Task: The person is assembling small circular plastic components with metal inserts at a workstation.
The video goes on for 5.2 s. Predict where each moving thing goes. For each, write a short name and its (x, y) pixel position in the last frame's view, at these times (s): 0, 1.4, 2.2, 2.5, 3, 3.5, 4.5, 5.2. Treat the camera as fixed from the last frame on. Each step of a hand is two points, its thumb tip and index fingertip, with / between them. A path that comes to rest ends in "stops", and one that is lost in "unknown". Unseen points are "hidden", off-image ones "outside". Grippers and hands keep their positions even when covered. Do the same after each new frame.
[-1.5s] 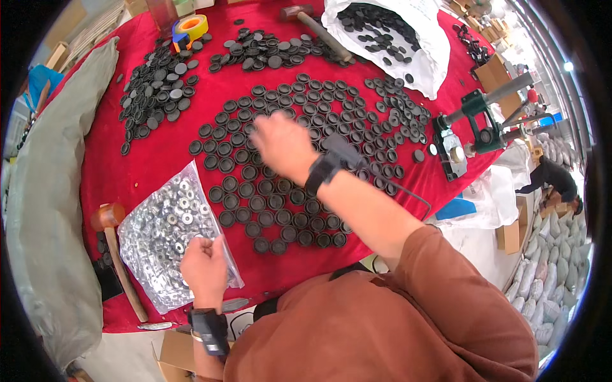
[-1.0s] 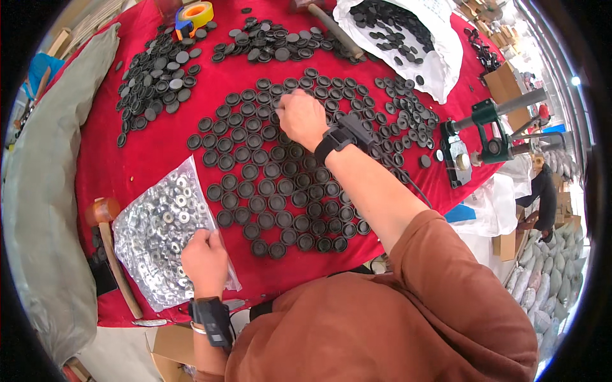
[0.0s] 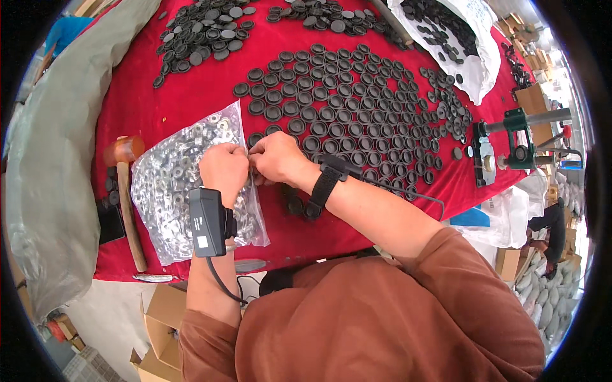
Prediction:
clear plastic bag of metal bearings: (186, 186) (186, 189) (196, 194) (181, 192) (193, 194) (196, 193) (215, 185) (215, 185)
handful of metal bearings: hidden hidden hidden hidden hidden hidden (319, 247) (349, 230)
left hand: (238, 148)/(235, 156) (243, 154)/(233, 165) (153, 167)/(164, 189) (198, 166)/(199, 185) (285, 227)/(281, 237) (332, 231)/(333, 239) (317, 203)/(343, 191) (343, 200)/(358, 207)
right hand: (252, 156)/(252, 161) (242, 167)/(251, 171) (270, 169)/(271, 166) (224, 183)/(215, 162) (220, 178)/(221, 155) (230, 146)/(223, 140) (329, 252)/(329, 242) (444, 187)/(447, 183)

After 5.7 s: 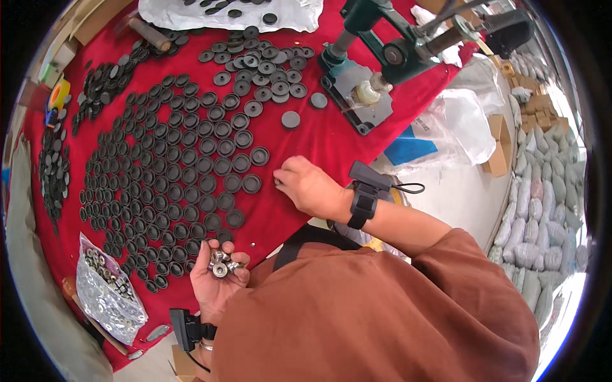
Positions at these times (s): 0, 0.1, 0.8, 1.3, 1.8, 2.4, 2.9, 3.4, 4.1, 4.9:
handful of metal bearings: (222, 265) (227, 263) (223, 242) (242, 253) (238, 255) (234, 251) (242, 264) (233, 267) stops
metal bearing: (277, 180) (271, 160) (260, 154) stops
metal bearing: hidden hidden hidden hidden hidden hidden (249, 248) (236, 217) hidden hidden
left hand: (202, 242)/(213, 244) (205, 242)/(217, 243) (201, 221)/(213, 217) (221, 225)/(242, 223) (221, 231)/(240, 228) (216, 229)/(233, 222) (231, 242)/(247, 239) (218, 244)/(233, 240) (219, 241)/(233, 236) (227, 248)/(240, 233)
right hand: (282, 192)/(277, 180) (276, 172)/(273, 157) (269, 162)/(263, 150) (242, 237)/(235, 228) (258, 187)/(253, 175) (262, 195)/(260, 184) (256, 252)/(252, 245) (242, 222)/(238, 213) (235, 254)/(217, 241) (239, 255)/(229, 247)

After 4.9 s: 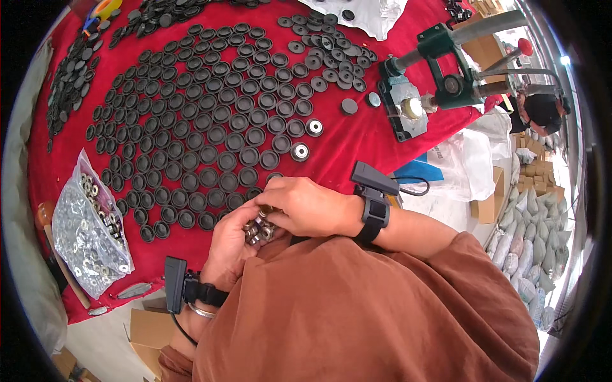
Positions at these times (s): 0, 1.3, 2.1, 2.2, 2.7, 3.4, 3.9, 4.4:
handful of metal bearings: (259, 230) (252, 226) (255, 222) (256, 222) (257, 217) (261, 217) (264, 203) (280, 206)
metal bearing: (265, 209) (268, 160) stops
left hand: (255, 208)/(271, 197) (245, 205)/(262, 189) (246, 205)/(261, 193) (247, 205)/(263, 193) (247, 199)/(263, 186) (255, 199)/(271, 188) (256, 187)/(272, 169) (273, 189)/(290, 172)
right hand: (271, 217)/(261, 206) (269, 168)/(270, 156) (292, 146)/(295, 145) (289, 145)/(291, 144) (281, 157)/(280, 152) (301, 132)/(299, 122) (295, 143)/(294, 133) (311, 175)/(303, 170)

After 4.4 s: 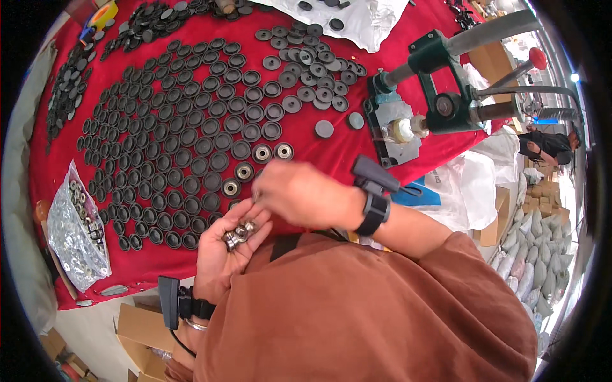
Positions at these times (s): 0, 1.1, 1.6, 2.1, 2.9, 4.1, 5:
handful of metal bearings: (239, 234) (237, 216) (240, 216) (243, 216) (239, 217) (236, 215) (234, 218)
metal bearing: (258, 196) (272, 131) stops
dark grey plastic disc: (324, 129) (324, 129) hidden hidden (338, 124) hidden hidden
left hand: (233, 217)/(252, 200) (233, 197)/(249, 179) unknown
right hand: (271, 206)/(264, 199) (255, 206)/(242, 194) (277, 117)/(280, 108) (269, 121)/(276, 112) (336, 134)/(340, 119) (270, 96)/(270, 87) (261, 117)/(264, 109)

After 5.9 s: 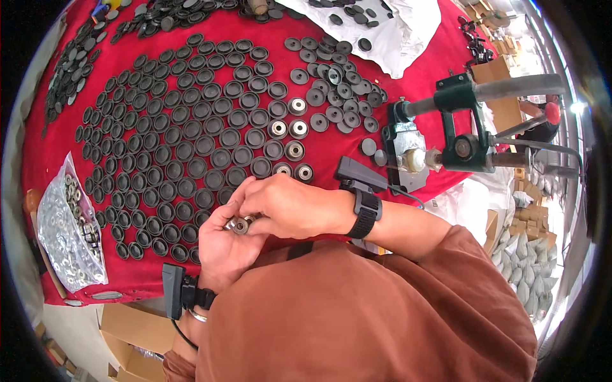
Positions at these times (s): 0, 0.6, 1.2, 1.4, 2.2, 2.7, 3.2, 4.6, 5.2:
handful of metal bearings: hidden hidden hidden hidden hidden hidden hidden (67, 209) (151, 217)
metal bearing: hidden hidden (254, 160) (287, 86) (278, 89) stops
metal bearing: hidden hidden (222, 220) (226, 220) (226, 212) (262, 115) stops
left hand: (232, 203)/(254, 179) (236, 204)/(253, 193) (220, 200)/(240, 175) (226, 201)/(245, 176) (212, 190)/(248, 179) (210, 193)/(253, 183) (112, 212)/(119, 196) (54, 199)/(57, 196) (123, 189)/(139, 187)
right hand: (256, 229)/(247, 217) (279, 113)/(278, 103) (261, 164)/(262, 154) (288, 93)/(294, 81) (236, 217)/(231, 207) (265, 122)/(264, 112) (270, 125)/(269, 111) (254, 251)/(251, 235) (142, 225)/(149, 212)

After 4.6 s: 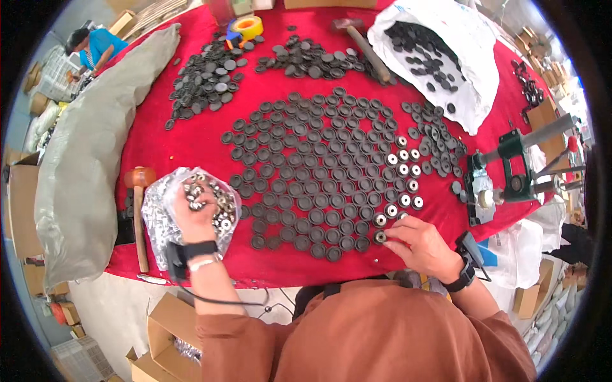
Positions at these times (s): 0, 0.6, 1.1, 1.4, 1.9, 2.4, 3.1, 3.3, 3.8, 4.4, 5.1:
handful of metal bearings: (195, 196) (308, 216) (328, 226) (357, 233) (357, 233) (360, 210) (366, 200) (362, 200) stops
metal bearing: hidden hidden (403, 186) (402, 129) (387, 126) (392, 121) stops
metal bearing: hidden hidden hidden hidden hidden hidden (386, 169) (394, 116) (383, 112) (390, 105) hidden
left hand: (182, 183)/(187, 181) (285, 190)/(302, 192) (318, 202)/(331, 201) (345, 209)/(360, 210) (347, 210)/(361, 211) (349, 184)/(367, 184) (358, 172)/(374, 175) (352, 172)/(366, 175) (350, 176)/(366, 179) (350, 162)/(369, 175) (345, 168)/(368, 176)
right hand: (390, 246)/(390, 235) (312, 217)/(316, 209) (410, 184)/(400, 180) (404, 132)/(404, 123) (388, 130)/(387, 125) (375, 193)/(368, 183) (387, 184)/(386, 178) (394, 124)/(393, 118) (384, 116)/(384, 110) (372, 177)/(366, 171) (371, 109)/(371, 101)

